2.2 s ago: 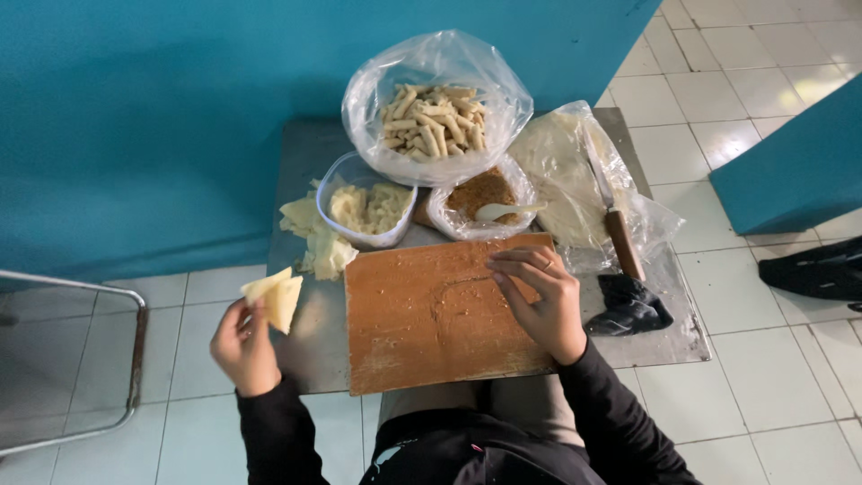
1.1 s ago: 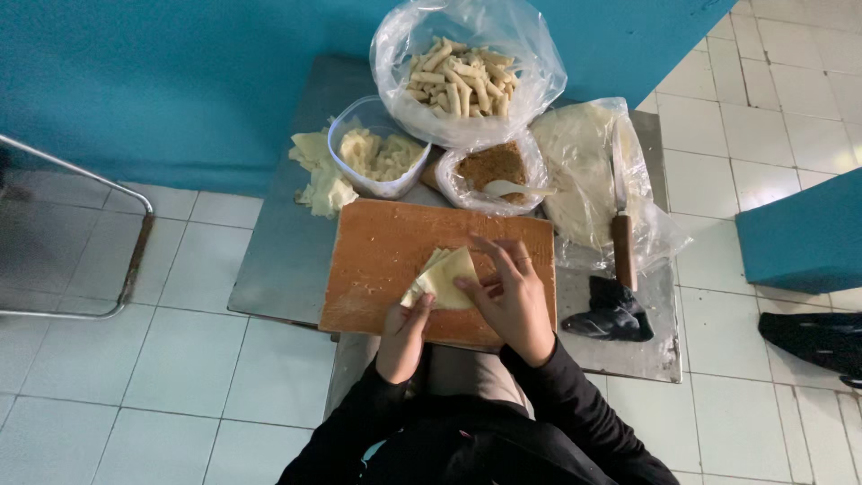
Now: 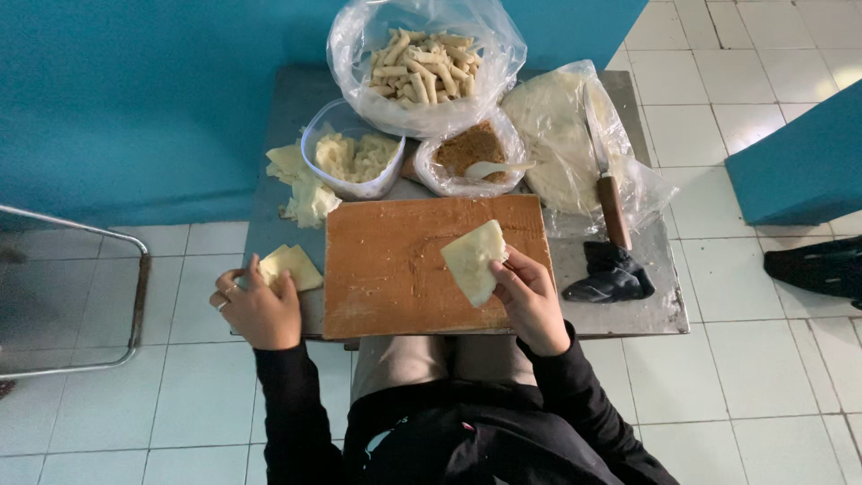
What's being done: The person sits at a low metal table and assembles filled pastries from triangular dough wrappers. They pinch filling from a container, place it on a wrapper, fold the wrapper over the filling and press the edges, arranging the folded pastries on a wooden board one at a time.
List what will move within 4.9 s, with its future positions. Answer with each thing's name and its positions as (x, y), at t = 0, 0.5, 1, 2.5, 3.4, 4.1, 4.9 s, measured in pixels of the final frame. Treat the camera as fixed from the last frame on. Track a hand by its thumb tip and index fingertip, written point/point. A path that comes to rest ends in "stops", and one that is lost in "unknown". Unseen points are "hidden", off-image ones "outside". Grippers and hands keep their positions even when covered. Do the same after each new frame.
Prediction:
triangular dough wrapper: (474, 261) (434, 263) (426, 272) (406, 276) (425, 279) (429, 277) (416, 287)
left hand: (283, 274)/(254, 259) (431, 292)/(439, 275) (429, 303)/(431, 284) (393, 295)/(394, 266) (428, 309)/(415, 279) (434, 311)/(420, 282) (419, 308)/(407, 315)
right hand: (500, 265)/(482, 249) (441, 301)/(437, 280) (443, 306)/(440, 288) (483, 293)/(475, 287) (437, 303)/(438, 291) (438, 298)/(438, 288) (426, 306)/(430, 277)

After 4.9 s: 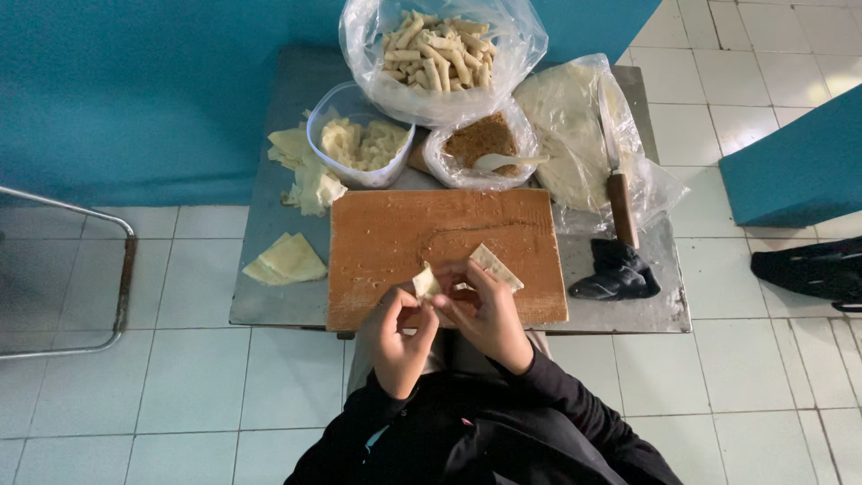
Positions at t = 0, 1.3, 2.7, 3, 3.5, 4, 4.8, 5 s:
triangular dough wrapper: hidden (483, 268) (499, 223) (440, 245) (425, 228) stops
triangular dough wrapper: (427, 282) (408, 298) (371, 301) (358, 304) (384, 297) (410, 287) (415, 284) (423, 291)
left hand: (429, 303)/(417, 310) (373, 301)/(371, 292) (357, 298)/(351, 296) (346, 303)/(340, 301) (371, 298)/(365, 288) (408, 303)/(402, 280) (420, 308)/(405, 277) (414, 311)/(404, 280)
right hand: (436, 302)/(441, 272) (520, 244)/(502, 243) (508, 218)/(518, 209) (445, 234)/(444, 212) (438, 204)/(429, 183) (426, 303)/(420, 286) (421, 314)/(426, 292) (433, 300)/(438, 292)

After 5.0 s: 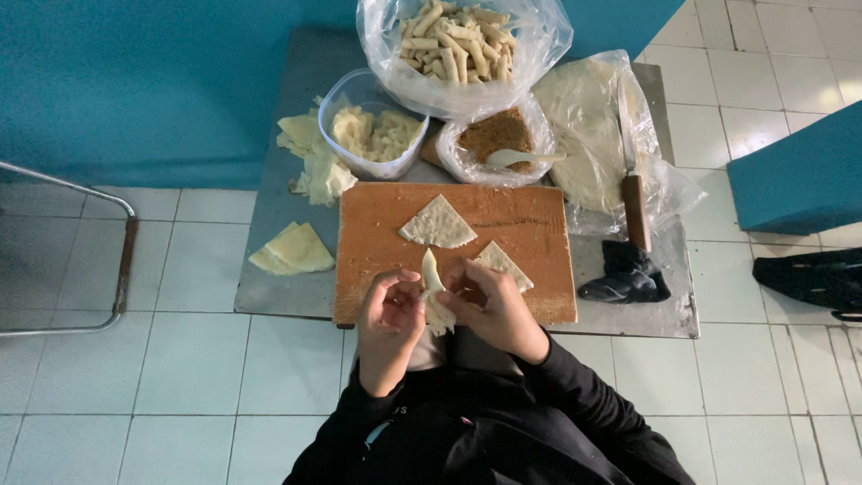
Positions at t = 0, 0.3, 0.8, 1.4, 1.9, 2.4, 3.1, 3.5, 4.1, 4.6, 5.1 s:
triangular dough wrapper: hidden hidden (446, 283) (533, 238) (543, 204) (517, 223) (515, 233) (524, 222) stops
triangular dough wrapper: (434, 288) (434, 290) (431, 286) (384, 289) (395, 291) (398, 285) (404, 287) (403, 283) (417, 279) (416, 270) (419, 269)
left hand: (424, 308)/(415, 277) (409, 299)/(402, 274) (423, 299)/(419, 291) (362, 288)/(363, 267) (376, 286)/(375, 274) (383, 290)/(381, 263) (391, 295)/(386, 263) (389, 295)/(385, 263) (417, 303)/(409, 258) (419, 307)/(404, 265) (430, 304)/(404, 255)
right hand: (444, 298)/(449, 289) (460, 286)/(451, 274) (460, 276)/(450, 272) (564, 231)/(548, 224) (558, 190)/(552, 191) (540, 247)/(535, 244) (531, 226)/(540, 217) (493, 287)/(497, 265) (467, 303)/(465, 282) (434, 314)/(435, 291) (438, 307)/(435, 289)

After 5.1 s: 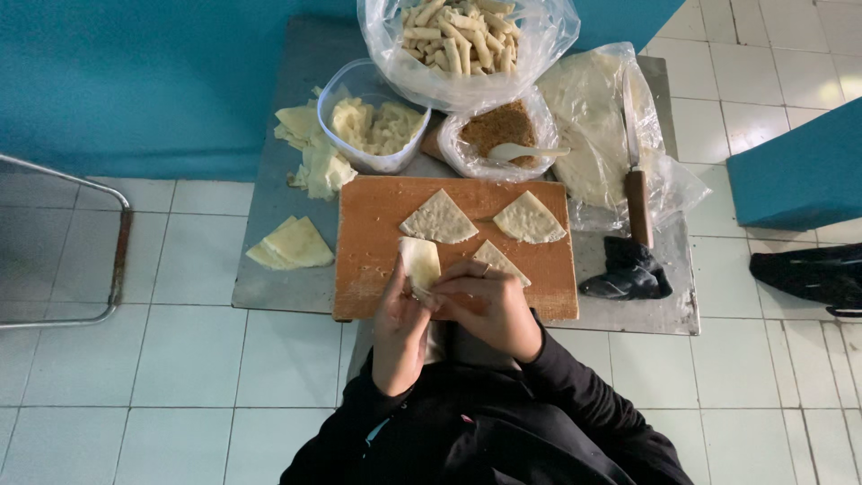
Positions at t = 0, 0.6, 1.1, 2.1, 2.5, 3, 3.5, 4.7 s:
triangular dough wrapper: hidden (450, 289) (448, 290) (443, 294) (455, 286) (481, 227) (407, 261) (384, 281)
triangular dough wrapper: (420, 265) (429, 276) (427, 283) (414, 289) (410, 296) (330, 291) (328, 294) (338, 299)
left hand: (431, 301)/(405, 251) (423, 314)/(404, 248) (423, 302)/(399, 247) (421, 300)/(413, 265) (401, 295)/(391, 268) (328, 288)/(319, 268) (325, 292)/(309, 268) (330, 294)/(325, 276)
right hand: (439, 304)/(437, 286) (471, 264)/(465, 266) (440, 300)/(441, 273) (434, 306)/(441, 283) (465, 273)/(467, 271) (484, 234)/(490, 228) (412, 279)/(416, 270) (402, 293)/(392, 285)

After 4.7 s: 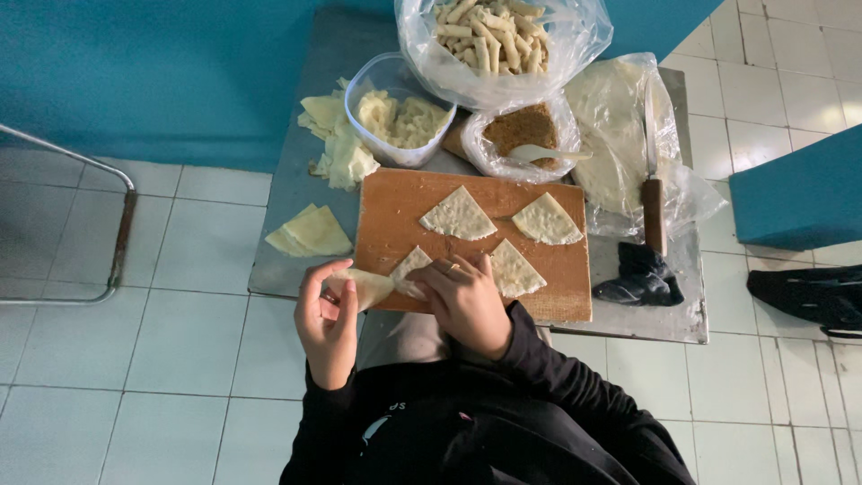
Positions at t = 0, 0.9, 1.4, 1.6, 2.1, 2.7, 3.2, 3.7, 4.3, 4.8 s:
triangular dough wrapper: (412, 271) (428, 281) stops
triangular dough wrapper: (362, 287) (395, 221) (388, 213) stops
left hand: (352, 282)/(348, 264) (385, 201)/(400, 180) (337, 153)/(340, 131) (366, 110)/(368, 93) (367, 84)/(354, 72) (402, 165)/(405, 163) (245, 162)/(258, 166) (166, 300)/(166, 287) (592, 327)/(573, 314) (580, 355)/(565, 347)
right hand: (423, 285)/(415, 277) (468, 288)/(465, 278) (524, 260)/(517, 247) (389, 270)/(391, 216) (344, 331)/(361, 316) (372, 410)/(373, 391) (410, 402)/(412, 354) (450, 392)/(428, 360) (560, 120)/(597, 108) (700, 107)/(685, 101)

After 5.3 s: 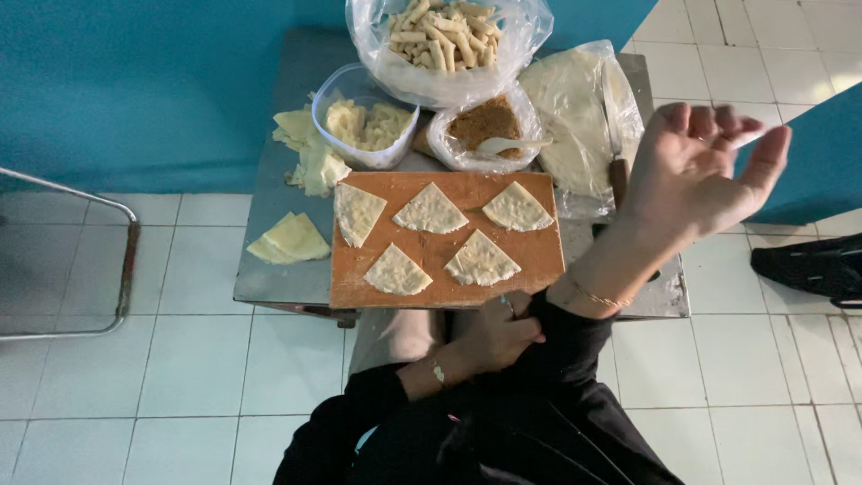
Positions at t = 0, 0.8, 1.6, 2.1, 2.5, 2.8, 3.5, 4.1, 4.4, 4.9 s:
triangular dough wrapper: (397, 272) (397, 272) (397, 272) (397, 272) (411, 269) (412, 259) (424, 255) (418, 267) stops
white plastic spoon: (505, 144) (505, 144) (505, 144) (506, 132) (498, 126) (488, 145) (509, 138) (462, 196) stops
left hand: (546, 341)/(526, 335) (550, 346)/(535, 339) (535, 350)/(540, 282) (394, 270)/(369, 251) (399, 267)/(392, 257) (397, 259)/(395, 251) (424, 260)/(422, 248) (389, 262)/(393, 245) (394, 247)/(394, 232) (412, 233)/(423, 197)
right hand: (798, 145)/(769, 136) (663, 74)/(648, 75) (531, 124)/(527, 94) (540, 162)/(525, 146) (523, 136)/(515, 131) (524, 138)/(519, 131) (561, 135)/(551, 131) (502, 188)/(498, 180) (505, 195)/(494, 184) (508, 197)/(494, 186)

